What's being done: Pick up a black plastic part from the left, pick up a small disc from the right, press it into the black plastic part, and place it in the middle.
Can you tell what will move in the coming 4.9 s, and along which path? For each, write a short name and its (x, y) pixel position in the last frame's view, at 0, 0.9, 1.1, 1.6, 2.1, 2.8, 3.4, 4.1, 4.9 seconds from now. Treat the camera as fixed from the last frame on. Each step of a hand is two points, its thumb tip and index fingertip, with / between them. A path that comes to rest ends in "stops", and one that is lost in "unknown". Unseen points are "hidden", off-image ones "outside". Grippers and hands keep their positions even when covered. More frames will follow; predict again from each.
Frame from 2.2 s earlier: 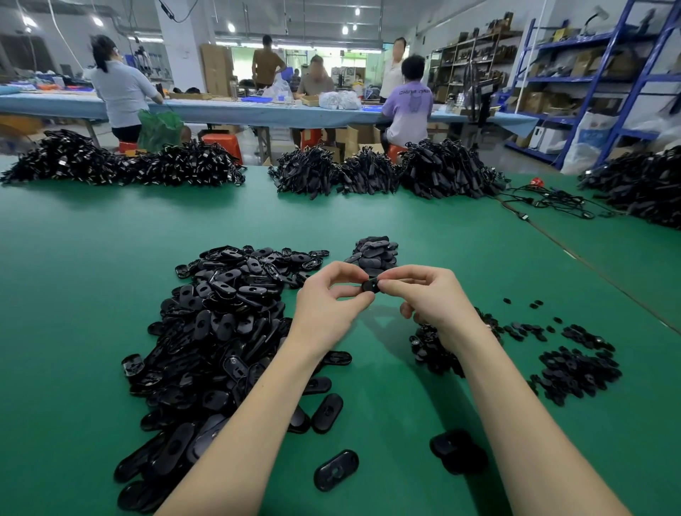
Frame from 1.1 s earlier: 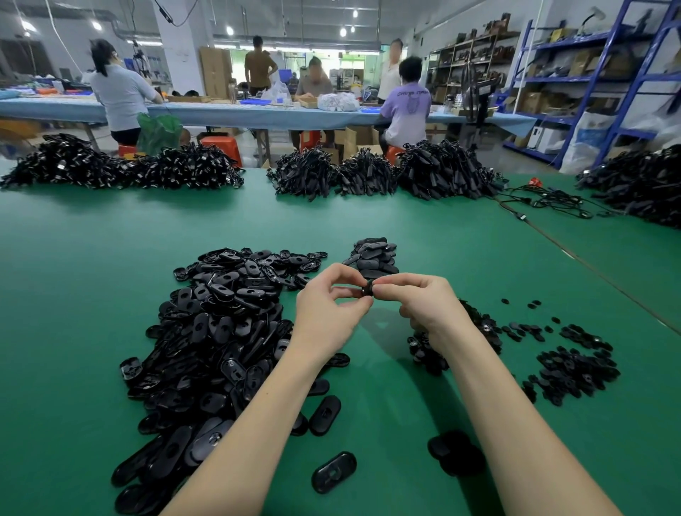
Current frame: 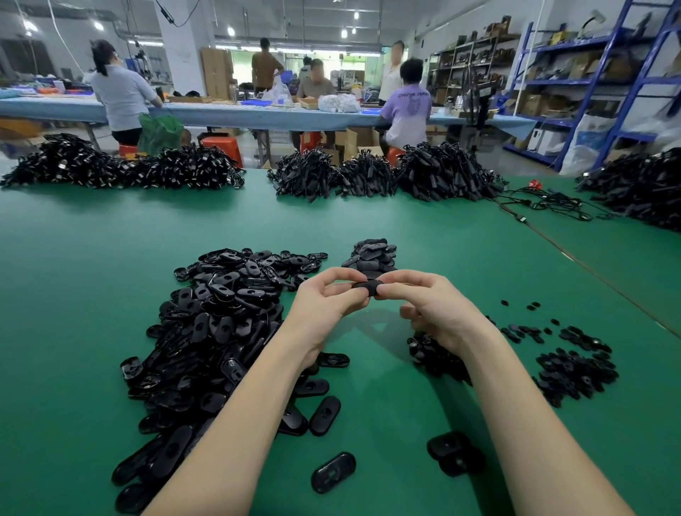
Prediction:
black oval plastic part: hidden hidden hidden hidden hidden hidden hidden (334, 292) (368, 301)
left hand: (366, 298)/(367, 283) (367, 301)/(366, 291) (365, 300)/(364, 288) (371, 273)/(363, 271) (377, 237)/(373, 235) (362, 292)/(356, 282) (342, 303)/(314, 287) (316, 288)/(335, 282) (366, 315)/(364, 301)
right hand: (375, 290)/(377, 284) (369, 299)/(378, 300) (368, 295)/(376, 297) (403, 284)/(402, 289) (399, 290)/(397, 297) (381, 304)/(381, 309) (374, 312)/(374, 317) (403, 305)/(402, 312) (411, 342)/(408, 340)

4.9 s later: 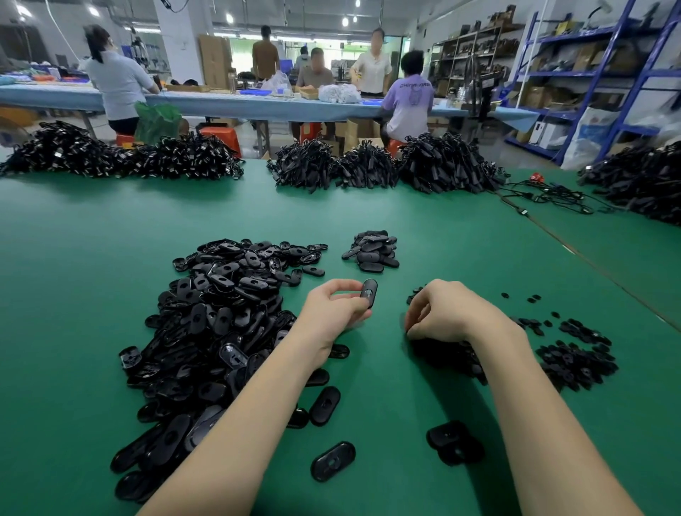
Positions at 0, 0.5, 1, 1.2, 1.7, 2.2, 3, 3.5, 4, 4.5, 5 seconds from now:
black oval plastic part: (368, 293) (373, 290) (372, 286) (370, 284) (370, 285) (374, 280) (373, 279) (379, 284) (378, 284) (366, 290) (364, 293)
small black disc: hidden (391, 285) (380, 281) (377, 278) (379, 280) (393, 269) (381, 274) hidden hidden hidden hidden
left hand: (366, 306)/(365, 292) (368, 297)/(363, 287) (367, 287)/(367, 281) (364, 284)/(366, 279) (363, 285)/(364, 282) (367, 282)/(370, 277) (369, 283)/(367, 275) (373, 284)/(375, 276) (374, 284)/(376, 278) (368, 296)/(369, 286) (367, 301)/(364, 292)
right hand: (412, 334)/(408, 332) (387, 280)/(384, 281) (381, 278)/(383, 276) (378, 277)/(378, 279) (383, 280)/(383, 280) (393, 274)/(393, 267) (387, 278)/(382, 275) (380, 281)/(393, 275) (377, 279)/(390, 277) (372, 290)/(381, 289) (370, 296)/(378, 297)

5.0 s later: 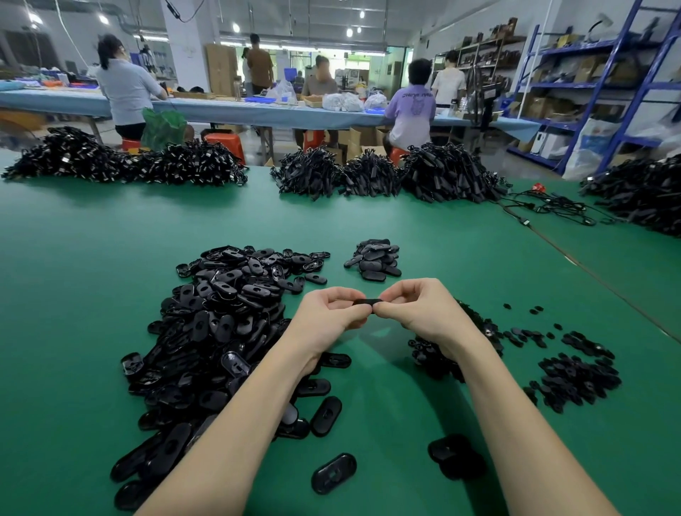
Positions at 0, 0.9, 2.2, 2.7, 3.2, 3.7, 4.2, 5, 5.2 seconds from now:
black oval plastic part: (366, 303) (373, 275) (368, 277) (368, 277) (368, 277) (368, 277) (368, 277) hidden hidden
black oval plastic part: (316, 279) hidden hidden (374, 311) (375, 310) (368, 307) (365, 299) (369, 300) (371, 301)
small black disc: hidden hidden hidden hidden hidden (401, 321) (376, 298) (372, 299) hidden
left hand: (369, 310)/(366, 302) (375, 279)/(370, 271) (324, 296)/(331, 285) (374, 303)/(372, 295) (368, 309)/(369, 297) (363, 309)/(362, 294) (351, 293)/(360, 284) (364, 294)/(368, 288) (367, 295)/(370, 289)
right hand: (372, 306)/(380, 306) (398, 295)/(400, 291) (382, 315)/(381, 315) (401, 305)/(398, 310) (408, 344)/(411, 337) (403, 310)/(402, 322) (379, 300)/(379, 300) (374, 298)/(376, 299) (371, 297)/(380, 293)

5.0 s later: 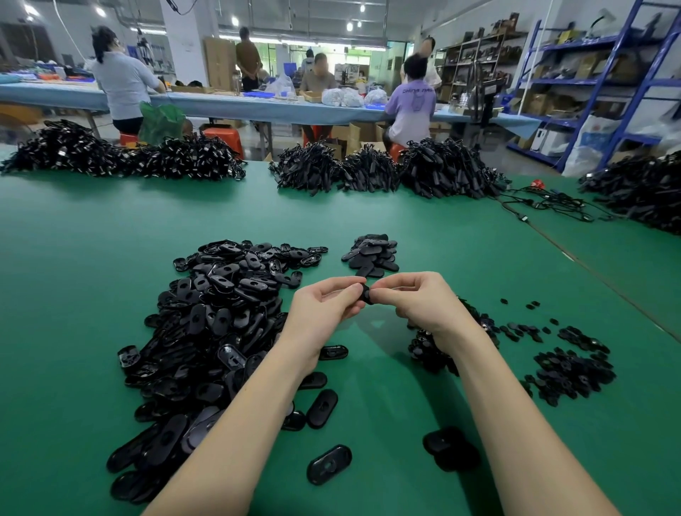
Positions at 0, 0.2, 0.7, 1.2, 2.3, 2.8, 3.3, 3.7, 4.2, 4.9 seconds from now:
black oval plastic part: (366, 294) (368, 295) (362, 297) (358, 302) (370, 294) (372, 261) hidden hidden hidden hidden
black oval plastic part: (317, 250) (317, 250) (317, 250) (317, 250) (317, 250) (317, 250) (331, 256) (345, 262) (365, 270) (372, 297)
left hand: (360, 288)/(365, 282) (364, 289)/(367, 283) (358, 299)/(360, 291) (361, 310)/(357, 300) (369, 302)/(369, 290) (376, 260)/(372, 251) (332, 262)/(325, 245) (311, 256)/(321, 262) (364, 265)/(372, 259) (363, 294)/(366, 287)
right hand: (371, 292)/(373, 293) (367, 291)/(376, 287) (364, 292)/(368, 296) (364, 304)/(370, 304) (383, 292)/(384, 291) (396, 287)/(394, 292) (390, 292)/(389, 297) (388, 295)/(387, 300) (392, 297)/(390, 301) (417, 320)/(410, 319)

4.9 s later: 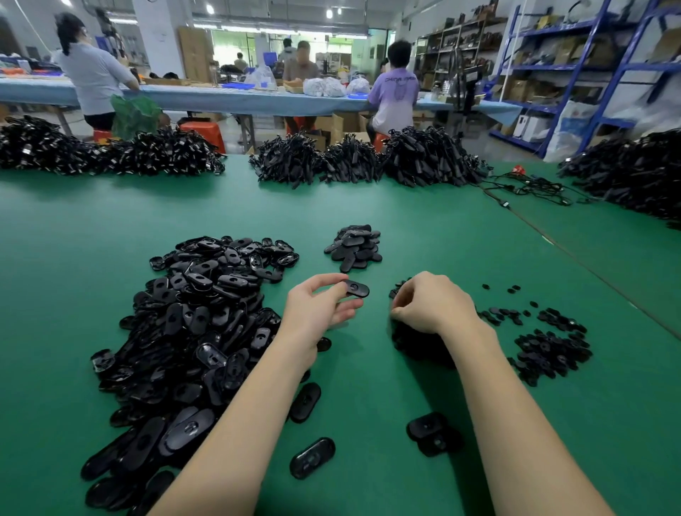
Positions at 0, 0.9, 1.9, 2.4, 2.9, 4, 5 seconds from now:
left hand: (345, 286)/(348, 278) (350, 290)/(353, 272) (340, 276)/(340, 274) (345, 277)/(345, 276) (350, 273)/(350, 274) (343, 285)/(333, 277) (348, 300)/(347, 290)
right hand: (400, 309)/(393, 309) (355, 284)/(358, 280) (349, 287)/(354, 287) (349, 287)/(355, 286) (352, 288)/(356, 285) (348, 283)/(350, 283) (354, 300)/(356, 293)

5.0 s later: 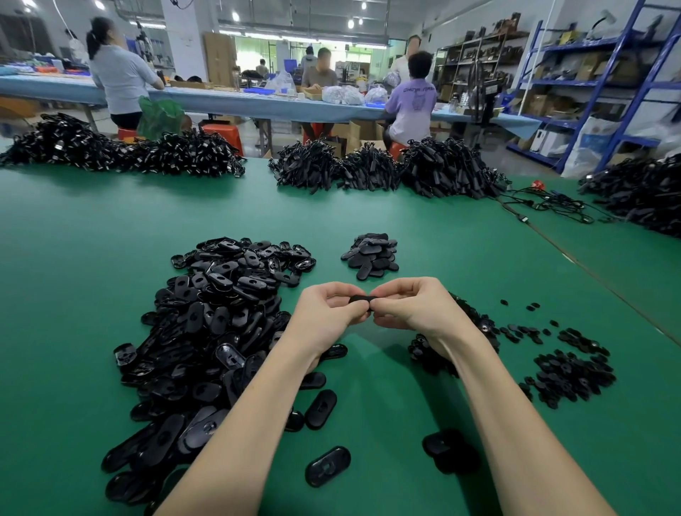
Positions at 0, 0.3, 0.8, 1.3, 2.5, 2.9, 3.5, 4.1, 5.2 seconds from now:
black oval plastic part: (362, 300) (363, 300) (364, 302) (361, 294) (372, 254) hidden hidden hidden hidden
black oval plastic part: (333, 352) (333, 352) (333, 352) (333, 352) (333, 352) (333, 352) (357, 338) (381, 324) (367, 290)
left hand: (366, 308)/(365, 299) (367, 310)/(366, 300) (368, 311)/(366, 301) (361, 300)/(358, 289) (370, 250)/(363, 252) (369, 305)/(374, 303) (348, 345)/(356, 340) (380, 311)/(382, 311) (359, 287)/(362, 293)
right hand: (372, 308)/(374, 302) (373, 309)/(375, 302) (374, 311)/(377, 303) (368, 302)/(367, 291) (393, 293)/(388, 293) (385, 297)/(382, 297) (378, 311)/(374, 312) (398, 319)/(400, 327) (398, 316)/(400, 319)

